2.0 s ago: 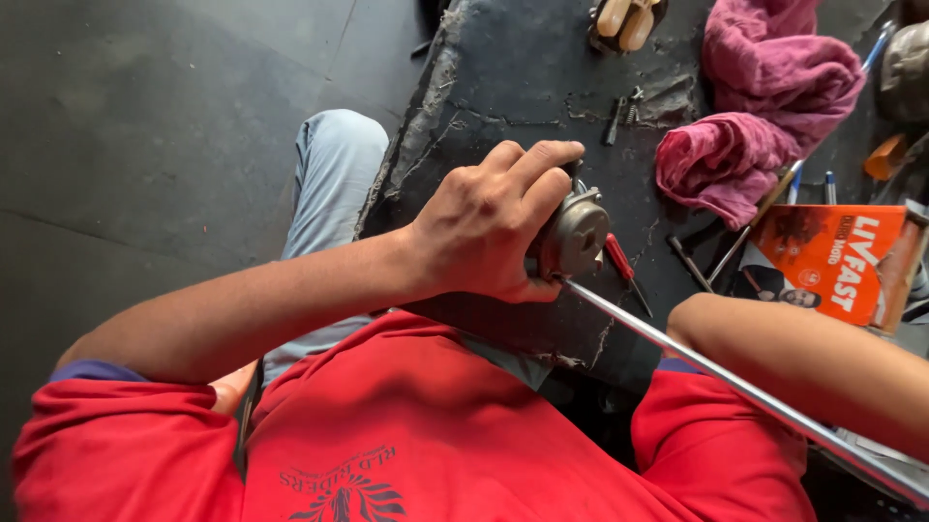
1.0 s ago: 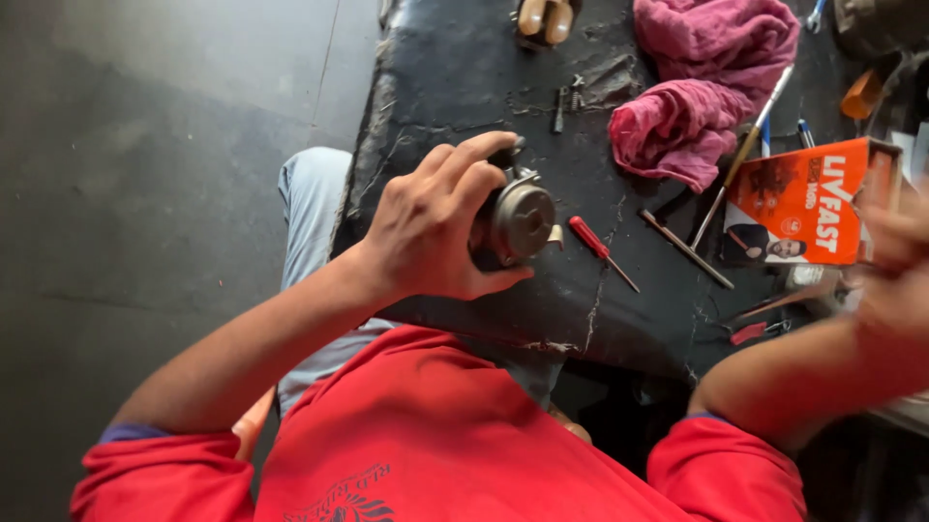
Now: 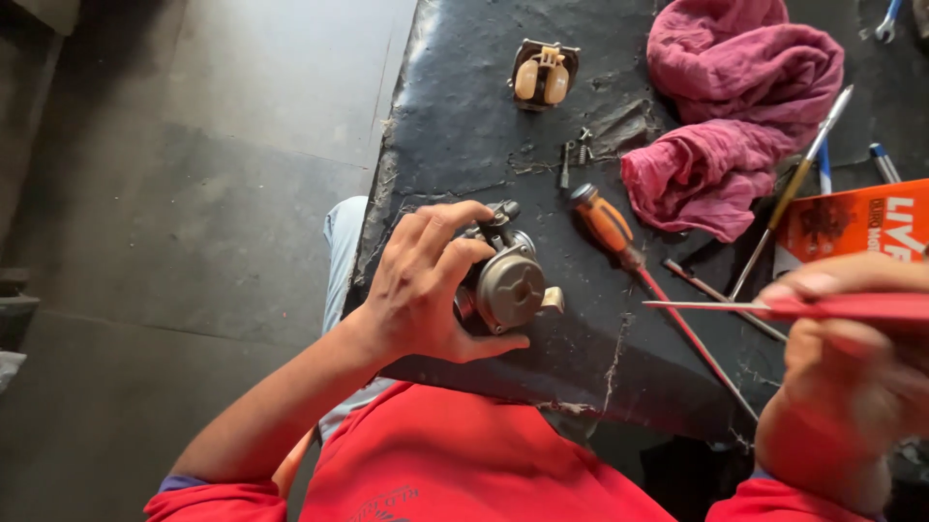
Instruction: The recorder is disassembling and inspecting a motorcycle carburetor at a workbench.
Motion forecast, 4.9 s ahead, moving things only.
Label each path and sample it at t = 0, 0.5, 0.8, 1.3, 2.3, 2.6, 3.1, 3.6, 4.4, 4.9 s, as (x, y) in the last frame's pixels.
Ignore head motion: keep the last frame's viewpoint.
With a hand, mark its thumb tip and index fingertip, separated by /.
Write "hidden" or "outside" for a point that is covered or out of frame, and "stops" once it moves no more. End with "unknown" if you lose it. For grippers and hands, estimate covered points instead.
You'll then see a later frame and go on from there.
metal carburetor body: (486, 271) (486, 279) (487, 274) (488, 274) (488, 270) (492, 269) (496, 264) (499, 266) (504, 258) (505, 258)
round metal carburetor cap: (512, 289) (516, 294) (519, 292) (519, 292) (518, 285) (521, 286) (527, 286) stops
small red screwdriver: (820, 307) (667, 282) (655, 272) (651, 275) (623, 260) (619, 265) (636, 272) (634, 271) (631, 265) (633, 262)
small metal screw: hidden (533, 259) (535, 256) (533, 255) (517, 243) (519, 241) (531, 240) (537, 237) (553, 232) (558, 235)
right hand: (812, 312)/(799, 290) (693, 280)/(738, 264) (669, 270)/(755, 252) (680, 311)/(688, 282) (613, 264)/(632, 238) (629, 264)/(650, 236) (658, 290)/(644, 261) (654, 304)/(635, 263) (652, 298)/(643, 256) (654, 305)/(634, 261)

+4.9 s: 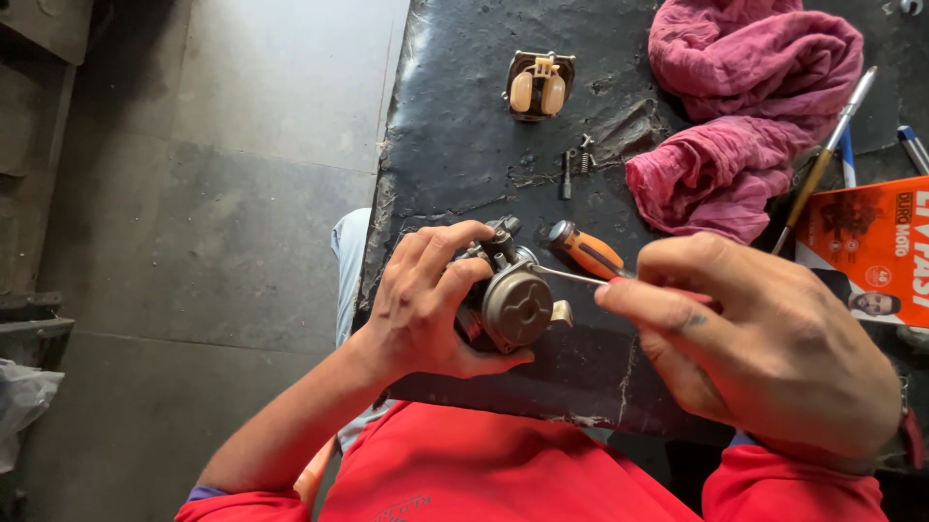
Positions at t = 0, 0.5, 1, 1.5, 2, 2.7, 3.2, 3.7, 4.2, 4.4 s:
metal carburetor body: (492, 284) (490, 286) (488, 288) (488, 289) (484, 292) (479, 293) (481, 291) (481, 291) (478, 300) (476, 300)
small red screwdriver: (617, 287) (610, 284) (627, 285) (620, 290) (628, 326) (579, 368) (567, 379) (575, 386) (567, 383) (564, 384)
right hand: (640, 333)/(610, 294) (638, 332)/(619, 290) (636, 306)/(633, 254) (627, 315)/(622, 273) (637, 338)/(646, 313) (599, 398)/(582, 369) (591, 431)/(569, 397) (598, 438)/(563, 405) (603, 414)/(565, 386) (597, 412)/(562, 388)

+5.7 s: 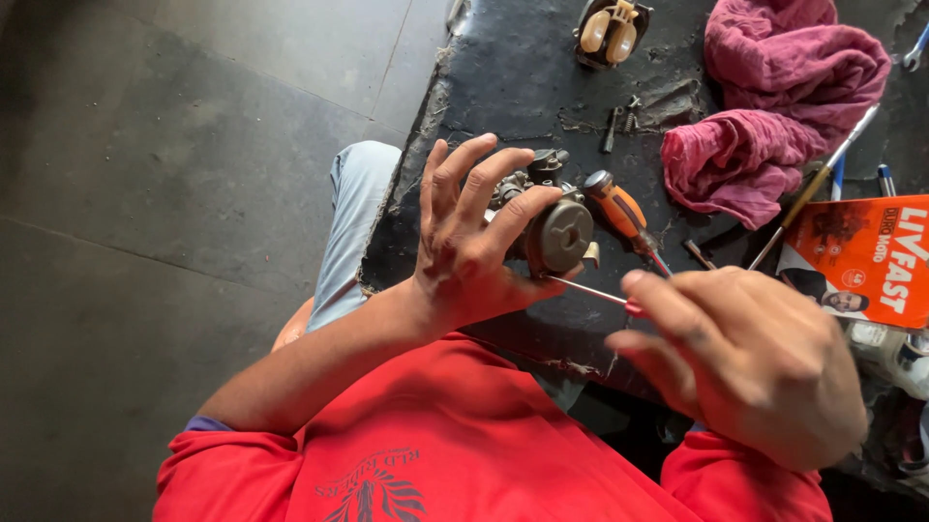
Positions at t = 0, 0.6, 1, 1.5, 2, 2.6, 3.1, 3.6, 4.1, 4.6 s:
metal carburetor body: (528, 218) (531, 219) (534, 223) (535, 219) (537, 214) (533, 219) (538, 220) (525, 217) (530, 227) (529, 237)
round metal carburetor cap: (562, 235) (561, 237) (567, 242) (565, 239) (568, 238) (562, 237) (565, 230) (546, 212) (551, 229) (546, 247)
small red screwdriver: (633, 306) (630, 306) (617, 318) (675, 282) (668, 281) (638, 294) (664, 276) (737, 177) (768, 142) (831, 209)
left hand: (574, 260)/(554, 195) (571, 260)/(554, 195) (568, 265)/(550, 187) (572, 263)/(560, 176) (576, 263)/(570, 193) (576, 258)/(562, 189) (566, 260)/(559, 183) (560, 256)/(543, 173) (563, 263)/(551, 183) (550, 286)/(546, 201)
right hand: (626, 348)/(632, 299) (644, 326)/(635, 288) (620, 338)/(639, 314) (647, 315)/(675, 285) (643, 318)/(667, 292) (634, 352)/(634, 308) (646, 311)/(652, 265) (646, 272)/(675, 217) (698, 296)/(667, 231) (718, 310)/(695, 271)

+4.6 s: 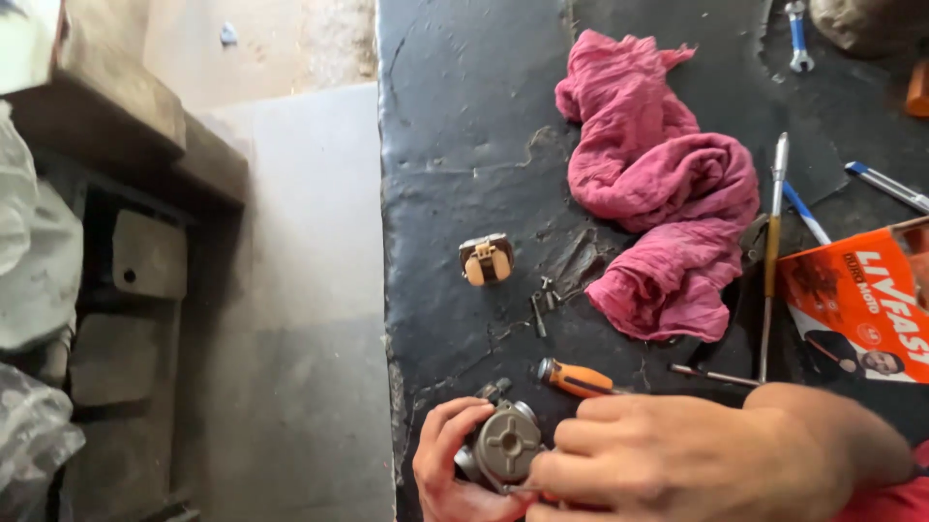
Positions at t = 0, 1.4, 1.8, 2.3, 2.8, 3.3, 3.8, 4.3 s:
metal carburetor body: (491, 442) (488, 449) (494, 449) (494, 441) (493, 444) (490, 452) (483, 459) (480, 461)
long orange-handled screwdriver: (617, 390) (617, 390) (655, 355) (625, 428) stops
small red screwdriver: (540, 493) (630, 405) (660, 369) (634, 365) (635, 381) (637, 402) stops
right hand: outside/(553, 497) (622, 419)/(641, 387) (665, 375)/(675, 357) (643, 395)/(641, 364) (587, 372)/(580, 358) (529, 487)/(515, 408) (515, 500)/(497, 418) (514, 488)/(514, 406)

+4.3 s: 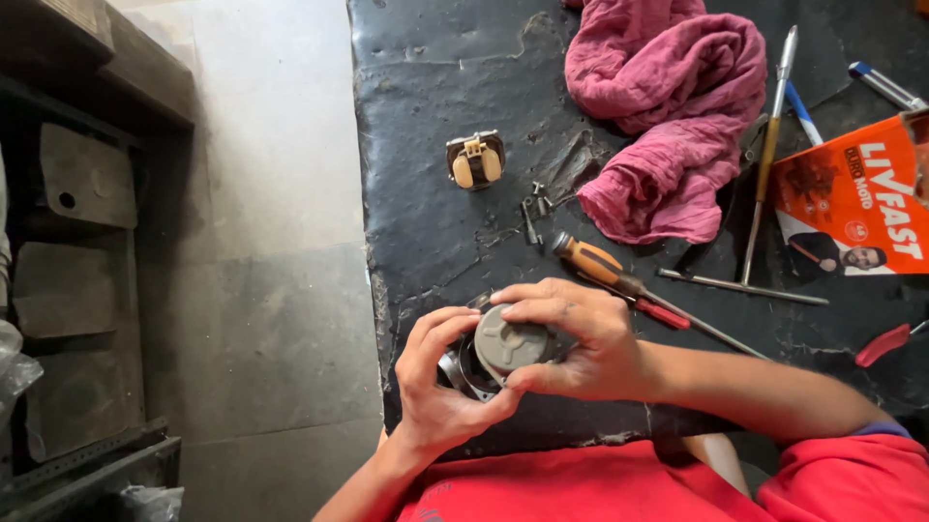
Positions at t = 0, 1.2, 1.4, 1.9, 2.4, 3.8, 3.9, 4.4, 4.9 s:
metal carburetor body: (476, 365) (488, 359) (488, 358) (488, 359) (492, 367) (472, 366) (469, 364) (450, 345) (456, 346)
round metal carburetor cap: (512, 341) (557, 293) (562, 270) (601, 249) (563, 266) (523, 303) (522, 299) (537, 306) (537, 306)
long coil spring: hidden (531, 348) (529, 345) (530, 344) (548, 377) (511, 375) (510, 368) (488, 328) (499, 332)
black diaphragm slide with needle: hidden (491, 359) (491, 358) (490, 359) (498, 371) (480, 371) (477, 369) (459, 344) (467, 343)
left hand: (516, 376)/(475, 319) (519, 378)/(477, 322) (519, 379)/(476, 323) (519, 382)/(477, 324) (525, 388)/(485, 335) (507, 382)/(464, 340) (505, 381)/(461, 339) (500, 357)/(435, 319) (513, 360)/(438, 317)
right hand: (513, 388)/(512, 309) (612, 312)/(561, 263) (627, 270)/(564, 245) (652, 228)/(600, 241) (542, 228)/(569, 261) (510, 284)/(525, 276) (520, 301)/(534, 286) (547, 248)/(550, 229) (544, 248)/(548, 233)

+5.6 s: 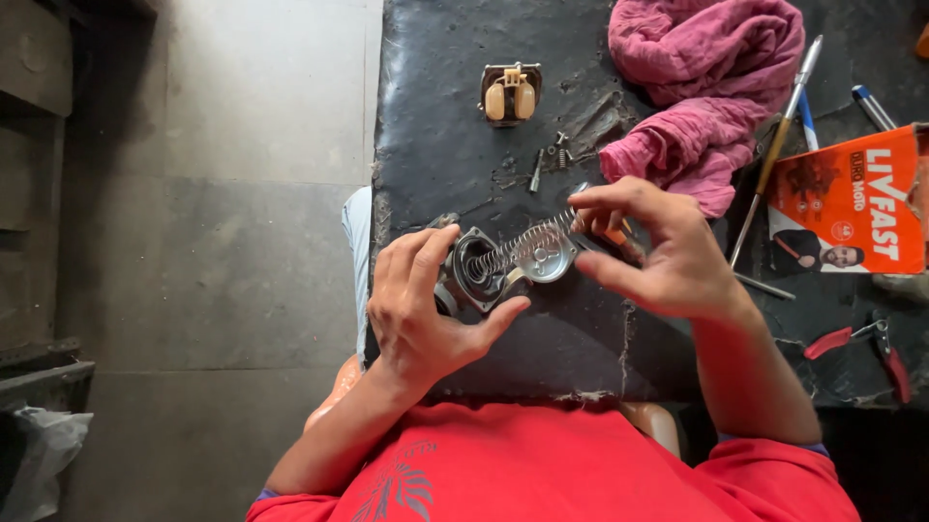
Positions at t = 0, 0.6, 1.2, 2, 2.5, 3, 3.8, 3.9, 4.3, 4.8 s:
metal carburetor body: (470, 270) (468, 270) (473, 262) (470, 267) (472, 267) (468, 269) (484, 257) (492, 229) (496, 180) (458, 169)
long coil spring: (528, 242) (625, 211) (579, 274) stops
black diaphragm slide with needle: (478, 267) (478, 269) (483, 260) (483, 262) (483, 264) (543, 232) (604, 204) (607, 206) (659, 202) (654, 199)
left hand: (518, 298)/(454, 230) (524, 305)/(454, 232) (522, 299)/(447, 221) (522, 298)/(449, 234) (517, 297)/(450, 237) (519, 299)/(448, 239) (519, 299)/(460, 226) (515, 271)/(474, 203) (505, 226)/(482, 152) (467, 216)/(442, 136)
right hand: (580, 262)/(578, 205) (680, 245)/(696, 212) (602, 280)/(628, 262) (535, 284)/(529, 269) (521, 301)/(503, 282) (578, 246)/(584, 235) (644, 206)/(640, 201) (650, 206)/(640, 204) (696, 211)/(690, 204) (692, 204)/(686, 201)

